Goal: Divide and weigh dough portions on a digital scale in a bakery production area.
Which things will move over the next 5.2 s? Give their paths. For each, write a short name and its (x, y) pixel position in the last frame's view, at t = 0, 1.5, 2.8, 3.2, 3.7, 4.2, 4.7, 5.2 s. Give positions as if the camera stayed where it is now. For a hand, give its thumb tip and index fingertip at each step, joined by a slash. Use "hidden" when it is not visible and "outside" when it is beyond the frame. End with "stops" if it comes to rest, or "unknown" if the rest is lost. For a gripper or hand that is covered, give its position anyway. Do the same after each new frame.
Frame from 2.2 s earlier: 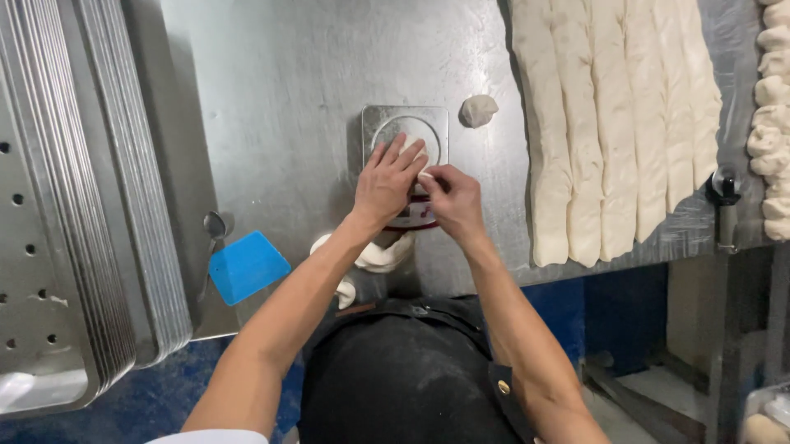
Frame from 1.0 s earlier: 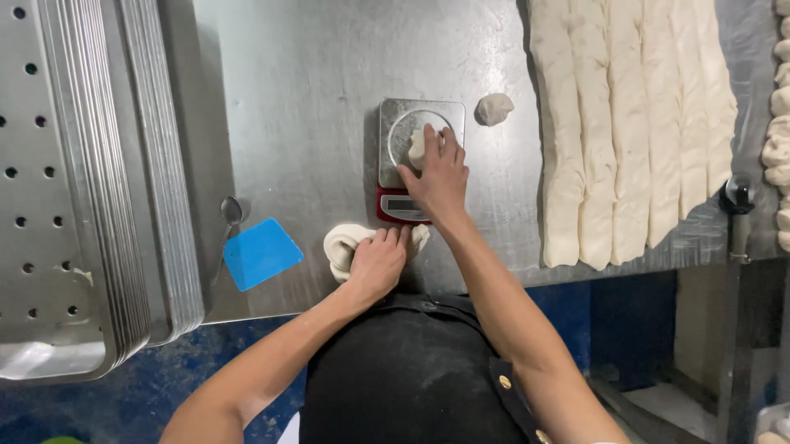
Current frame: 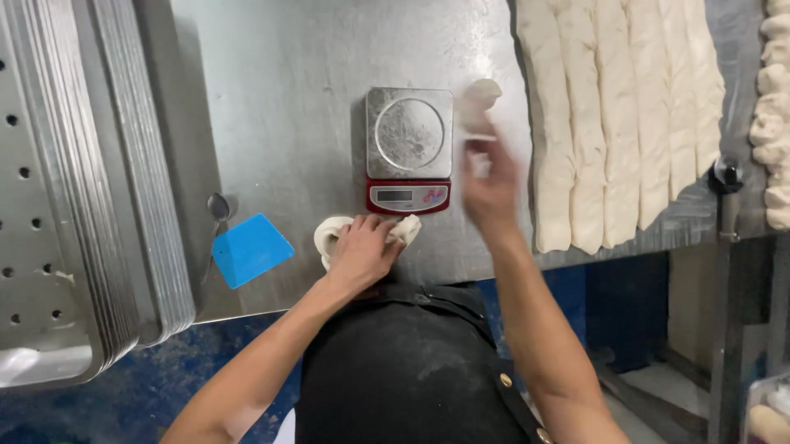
twisted dough strip: (352, 234) (366, 239) (378, 234) (376, 240) (364, 246) (411, 254) (411, 254) (372, 238)
squarish dough portion: (473, 120) (430, 130) (522, 176) (513, 178) (498, 177) (509, 180) stops
dough portion: hidden (559, 286) (421, 149) (421, 149) (421, 149) (409, 157) (468, 164) (509, 129)
left hand: (398, 242)/(391, 231) (450, 260)/(424, 245) (444, 260)/(444, 239) (447, 257)/(447, 230) (449, 250)/(445, 219) (405, 220)/(405, 215) (424, 211)/(423, 211) (425, 245)/(423, 233)
right hand: (462, 159)/(473, 124) (542, 281)/(517, 271) (518, 182)/(538, 164) (448, 240)/(449, 237) (479, 195)/(504, 175) (402, 169)/(416, 133) (477, 149)/(473, 144) (455, 229)/(448, 230)

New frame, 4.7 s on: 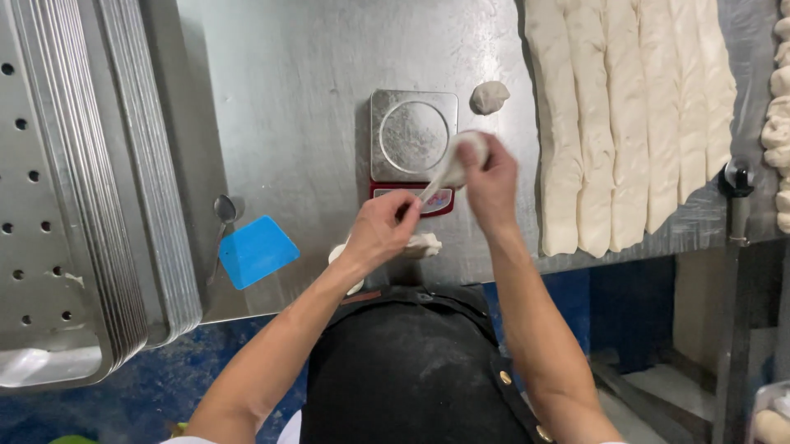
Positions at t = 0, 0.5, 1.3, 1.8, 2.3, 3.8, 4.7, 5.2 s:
twisted dough strip: (407, 247) (365, 235) (363, 252) (373, 243) (351, 254) (382, 241) (385, 243) (416, 239)
dough portion: (459, 158) (497, 125) stops
dough portion: hidden hidden (443, 268) (418, 128) (418, 128) (418, 128) (429, 121) (440, 197)
left hand: (416, 205)/(415, 206) (419, 241)/(416, 228) (431, 236)/(427, 231) (401, 242)/(400, 224) (421, 242)/(417, 234) (438, 162)/(438, 170) (406, 244)/(408, 231) (415, 213)/(409, 218)
right hand: (467, 142)/(465, 138) (449, 225)/(442, 226) (445, 264)/(435, 269) (413, 222)/(408, 195) (429, 234)/(430, 231) (445, 173)/(448, 152) (416, 131)/(451, 85) (449, 197)/(478, 154)

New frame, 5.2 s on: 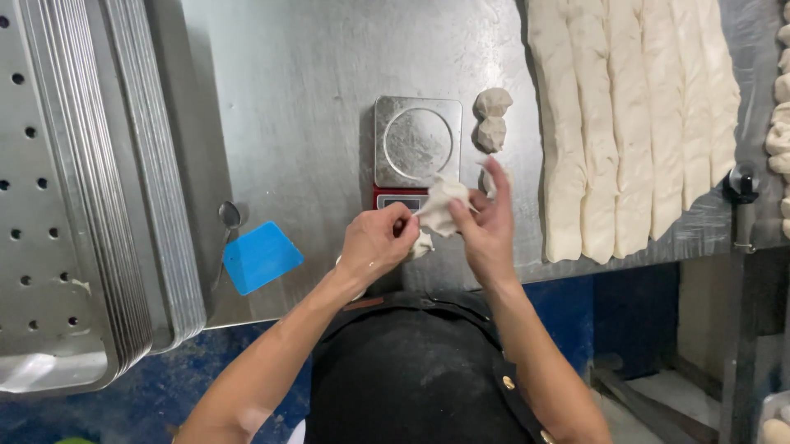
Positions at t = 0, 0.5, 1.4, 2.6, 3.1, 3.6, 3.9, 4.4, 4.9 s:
twisted dough strip: (417, 245) (419, 245) (373, 269) (395, 243) (397, 245) (389, 263) stops
dough portion: (442, 205) (530, 243) (493, 235) stops
dough portion: hidden hidden (441, 235) (431, 152) (431, 152) (429, 168) (425, 161) (432, 150) (432, 150)
left hand: (417, 219)/(411, 223) (420, 254)/(410, 253) (429, 270)/(426, 222) (398, 245)/(397, 234) (425, 249)/(421, 243) (426, 177)/(432, 143) (428, 175)/(437, 148) (447, 168)/(444, 174) (423, 173)/(428, 182)
right hand: (451, 205)/(482, 163) (530, 243)/(559, 226) (434, 225)/(432, 227) (410, 241)/(410, 229) (458, 218)/(455, 216) (436, 157)/(440, 152) (459, 176)/(456, 176) (463, 183)/(461, 161) (479, 205)/(473, 209)

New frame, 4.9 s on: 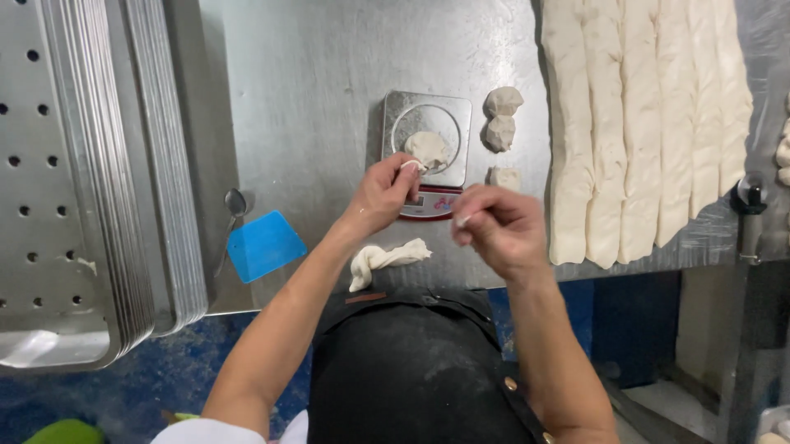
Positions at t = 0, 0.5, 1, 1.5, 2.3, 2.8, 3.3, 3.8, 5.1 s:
twisted dough strip: (384, 258) (406, 253) (395, 250) (414, 238) (350, 231) (390, 243) (388, 236) (385, 228) (373, 227)
dough portion: (427, 149) (429, 142) (467, 50) stops
oblong dough portion: hidden hidden hidden (437, 223) (422, 132) (422, 132) (422, 132) (426, 123) (414, 52)
left hand: (417, 173)/(422, 182) (399, 267)/(398, 253) (387, 258)/(389, 251) (417, 256)/(419, 234) (371, 242)/(361, 216) (395, 256)/(388, 241) (395, 251)/(391, 246) (397, 245)/(396, 230) (368, 230)/(377, 234)
right hand: (467, 207)/(462, 211) (436, 142)/(434, 135) (478, 111)/(491, 100) (415, 217)/(414, 215) (436, 173)/(442, 150) (394, 244)/(400, 238) (404, 246)/(403, 237) (421, 132)/(430, 110) (399, 221)/(388, 206)

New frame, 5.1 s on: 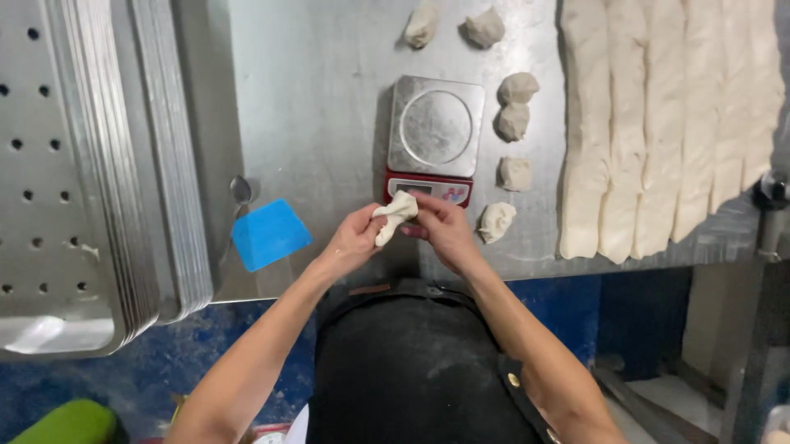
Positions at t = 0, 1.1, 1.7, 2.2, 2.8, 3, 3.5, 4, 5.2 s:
twisted dough strip: (395, 215) (433, 232) (415, 239) (413, 232) hidden hidden hidden (389, 166) (394, 215)
dough portion: hidden (460, 242) (457, 130) (457, 130) (459, 127) (463, 123) (390, 44) stops
left hand: (387, 219)/(396, 222) (435, 220)/(431, 216) (407, 214)/(423, 213) (425, 238)/(419, 247) (461, 158)/(469, 123) (475, 145)/(482, 118) (462, 160)/(458, 173) (401, 165)/(415, 158) (383, 189)/(400, 196)
right hand: (421, 210)/(409, 194) (445, 247)/(439, 254) (423, 243)/(425, 220) (491, 224)/(488, 222) (474, 135)/(476, 132) (505, 146)/(497, 148) (466, 180)/(466, 159) (465, 140)/(514, 80) (409, 227)/(413, 194)

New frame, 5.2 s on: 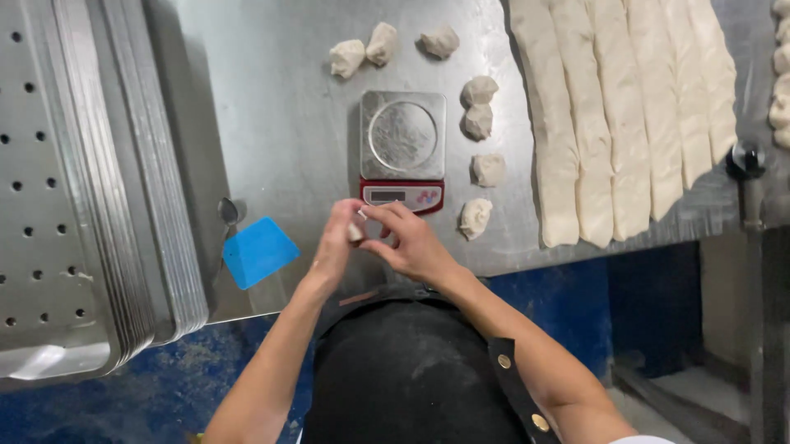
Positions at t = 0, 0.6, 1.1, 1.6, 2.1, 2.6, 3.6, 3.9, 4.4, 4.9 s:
twisted dough strip: (355, 228) (525, 215) (692, 106) hidden hidden hidden hidden hidden hidden hidden
long dough strip: (716, 74) (716, 74) (716, 74) outside outside (335, 314) (307, 313) (301, 318) (302, 311) (295, 301)
dough portion: hidden hidden hidden hidden hidden hidden (439, 254) (425, 243) (464, 170) (391, 166)
left hand: (343, 205)/(363, 209) (403, 190)/(401, 152) (585, 51)/(581, 40) unknown
right hand: (367, 237)/(365, 205) (529, 225)/(528, 208) (679, 111)/(704, 100) (666, 78)/(683, 71) outside (504, 262)/(508, 230) (430, 254)/(430, 245) (415, 245)/(416, 244) (428, 220)/(457, 178) (418, 270)/(421, 263)

